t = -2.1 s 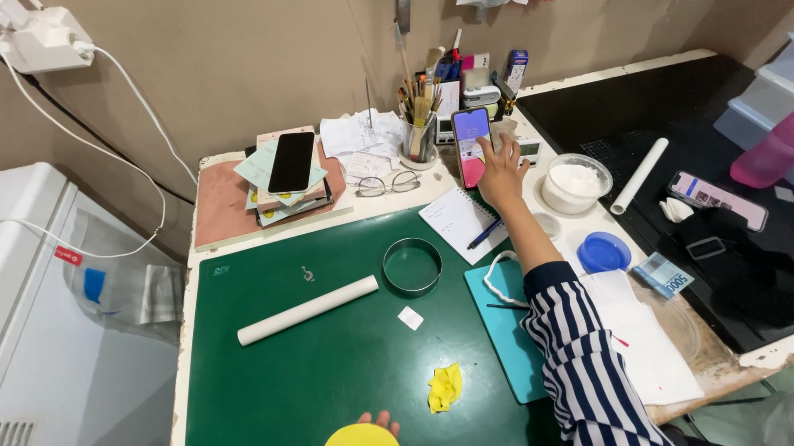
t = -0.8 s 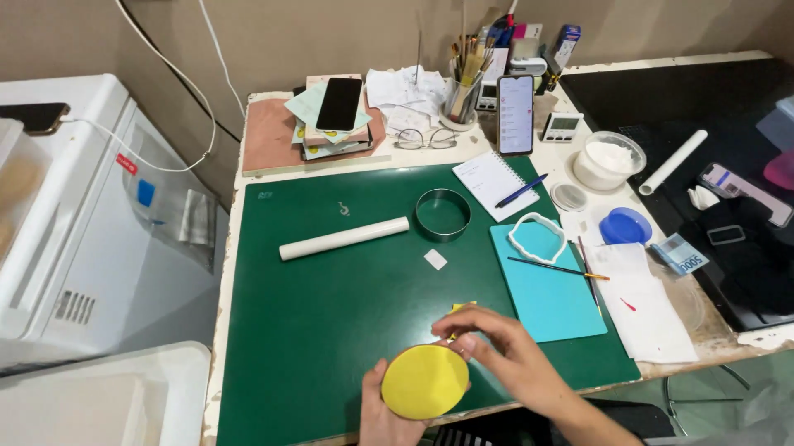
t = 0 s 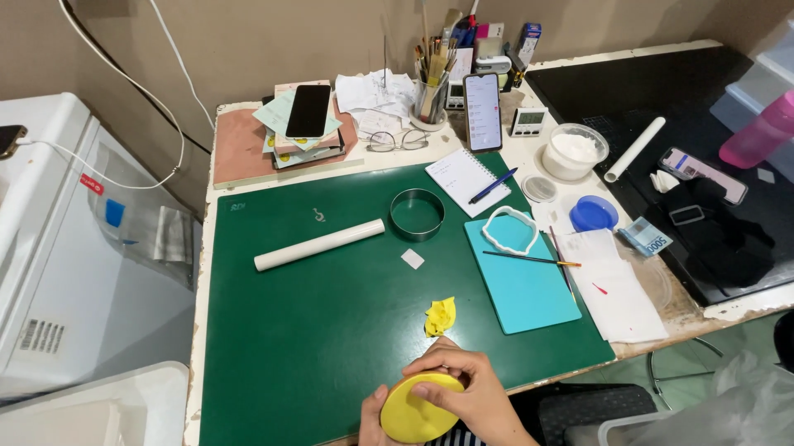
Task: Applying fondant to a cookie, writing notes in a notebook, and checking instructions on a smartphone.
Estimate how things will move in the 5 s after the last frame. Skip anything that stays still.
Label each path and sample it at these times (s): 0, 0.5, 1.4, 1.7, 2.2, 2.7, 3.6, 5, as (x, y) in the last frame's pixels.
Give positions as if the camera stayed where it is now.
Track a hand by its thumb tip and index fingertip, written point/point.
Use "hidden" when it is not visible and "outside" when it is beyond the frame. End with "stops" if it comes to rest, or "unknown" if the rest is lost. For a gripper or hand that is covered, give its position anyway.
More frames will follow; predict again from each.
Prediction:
round cookie with yellow fondant: (419, 408) (422, 402) (357, 371) (357, 366) (357, 381) stops
smartphone with lit screen and stand: (483, 111) (483, 111) (483, 110) (480, 106) (537, 178) (542, 270) stops
left hand: (380, 384)/(432, 365) (384, 377)/(432, 364) (318, 368)/(359, 341) (317, 371)/(362, 343) (316, 372)/(363, 345) (313, 373)/(352, 345) stops
right hand: (411, 384)/(403, 375) (413, 373)/(406, 366) (470, 132)/(506, 111) (461, 119)/(499, 103) (513, 195)/(553, 168) (512, 281)/(569, 265) (533, 323)/(561, 278) (554, 315)/(561, 279)

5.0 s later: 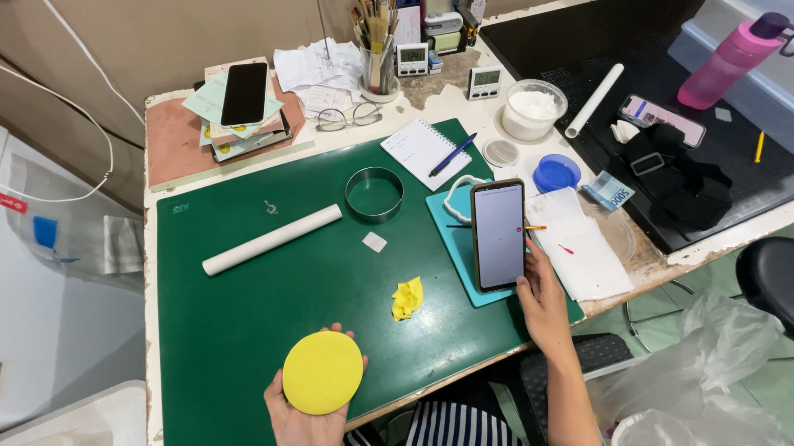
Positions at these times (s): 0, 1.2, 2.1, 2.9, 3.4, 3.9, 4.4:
round cookie with yellow fondant: (323, 373) (323, 372) (325, 372) (346, 371) (404, 398) (407, 403) (409, 405)
left hand: (279, 365)/(319, 333) (281, 366)/(320, 333) (282, 366)/(322, 334) (303, 359)/(350, 334) (374, 377)/(420, 355) (378, 385)/(420, 360) (378, 385)/(419, 367)
right hand: (522, 277)/(526, 240) (505, 277)/(532, 238) (495, 278)/(511, 244) (527, 288)/(521, 273) (401, 381)/(395, 369) (397, 391)/(391, 378) (393, 396)/(383, 384)

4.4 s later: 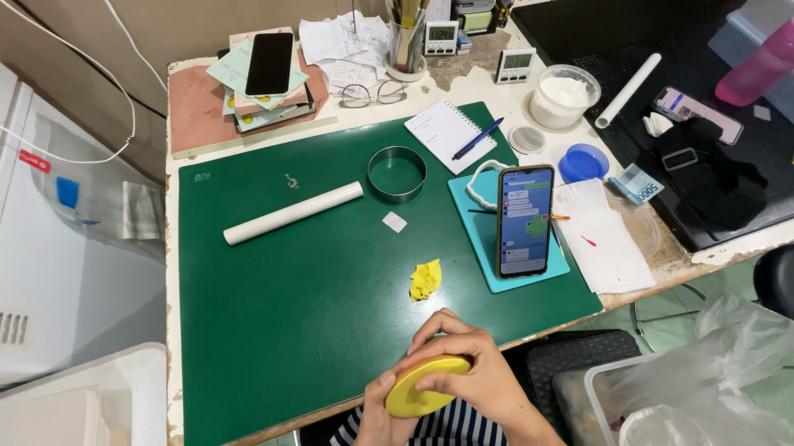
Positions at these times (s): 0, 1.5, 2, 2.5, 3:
left hand: (391, 366)/(432, 351) (382, 357)/(420, 350) (389, 357)/(424, 352) (374, 352)/(433, 356) (359, 350)/(421, 352)
right hand: (411, 376)/(401, 364) (458, 352)/(405, 355) (462, 349)/(402, 364) (450, 352)/(396, 376) (459, 354)/(398, 351)

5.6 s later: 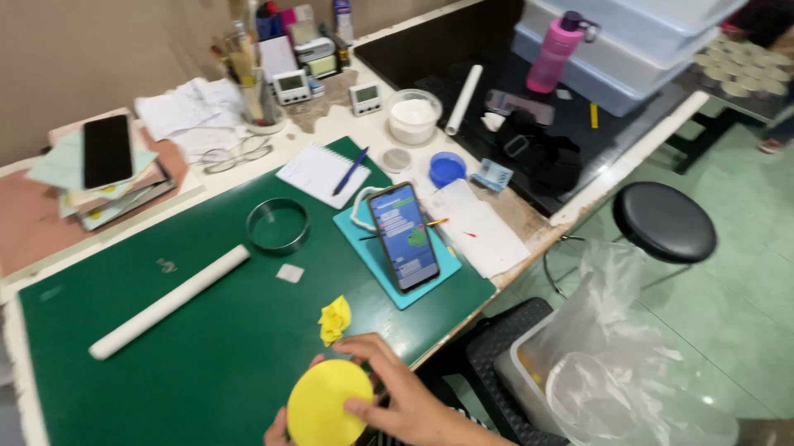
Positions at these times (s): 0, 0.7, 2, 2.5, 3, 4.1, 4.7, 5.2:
round cookie with yellow fondant: (329, 404) (342, 428) outside (347, 445) outside (321, 435) (327, 423) outside
left hand: (284, 413)/(322, 359) (310, 413)/(350, 373) (319, 428)/(360, 388) (321, 426)/(355, 385) (290, 424)/(362, 391) (261, 429)/(329, 385) (279, 420)/(333, 374) (279, 428)/(375, 391)
right hand: (346, 399)/(333, 350) (323, 418)/(314, 404) (329, 442)/(319, 426) (330, 439)/(318, 432) (362, 394)/(316, 422) (376, 420)/(328, 385) (364, 404)/(323, 359) (371, 375)/(328, 414)

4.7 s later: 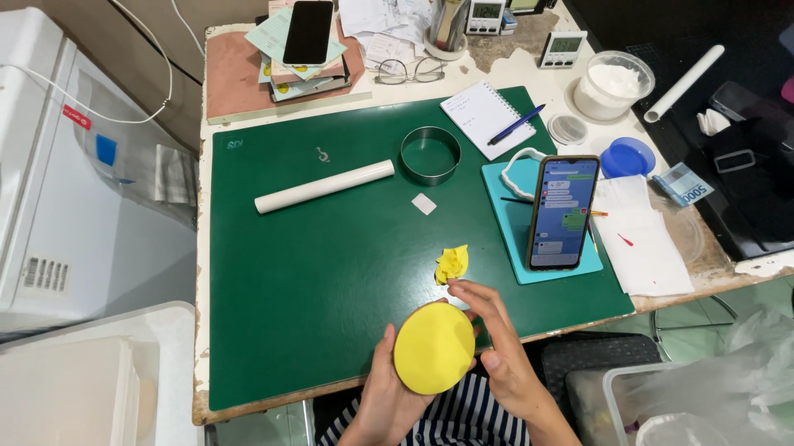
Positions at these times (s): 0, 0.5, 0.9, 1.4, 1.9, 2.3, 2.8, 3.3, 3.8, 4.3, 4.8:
round cookie with yellow fondant: (434, 348) (455, 384) (460, 395) (410, 327) (411, 340) (413, 343) (418, 354) (424, 355) (434, 361) stops
left hand: (390, 324)/(444, 309) (388, 331)/(475, 342) (398, 327)/(485, 349) (370, 320)/(390, 280) (369, 331)/(392, 291) (367, 327)/(400, 289) (375, 328)/(415, 297) (383, 324)/(427, 294) (393, 327)/(440, 299) stops
right hand: (493, 351)/(449, 291) (509, 328)/(441, 341) (484, 328)/(421, 369) (405, 383)/(436, 291) (382, 380)/(420, 303) (409, 400)/(439, 299) (446, 400)/(459, 282) (461, 404)/(443, 367) (462, 405)/(450, 391) (462, 407)/(451, 390) (464, 408)/(453, 384)

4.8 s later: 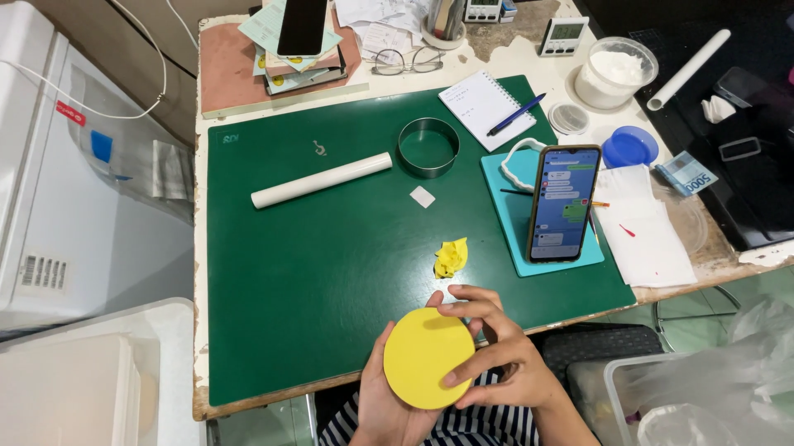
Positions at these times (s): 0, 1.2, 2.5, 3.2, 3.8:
round cookie with yellow fondant: (428, 358) (415, 360) (390, 336) (415, 357) (432, 369)
left hand: (393, 321)/(441, 295) (373, 326)/(424, 298) (342, 326)/(379, 284) (369, 338)/(427, 311) (399, 336)/(458, 322)
right hand: (458, 402)/(448, 378) (420, 421)/(432, 318) (447, 373)/(439, 319) (470, 362)/(438, 319) (477, 335)/(428, 328)

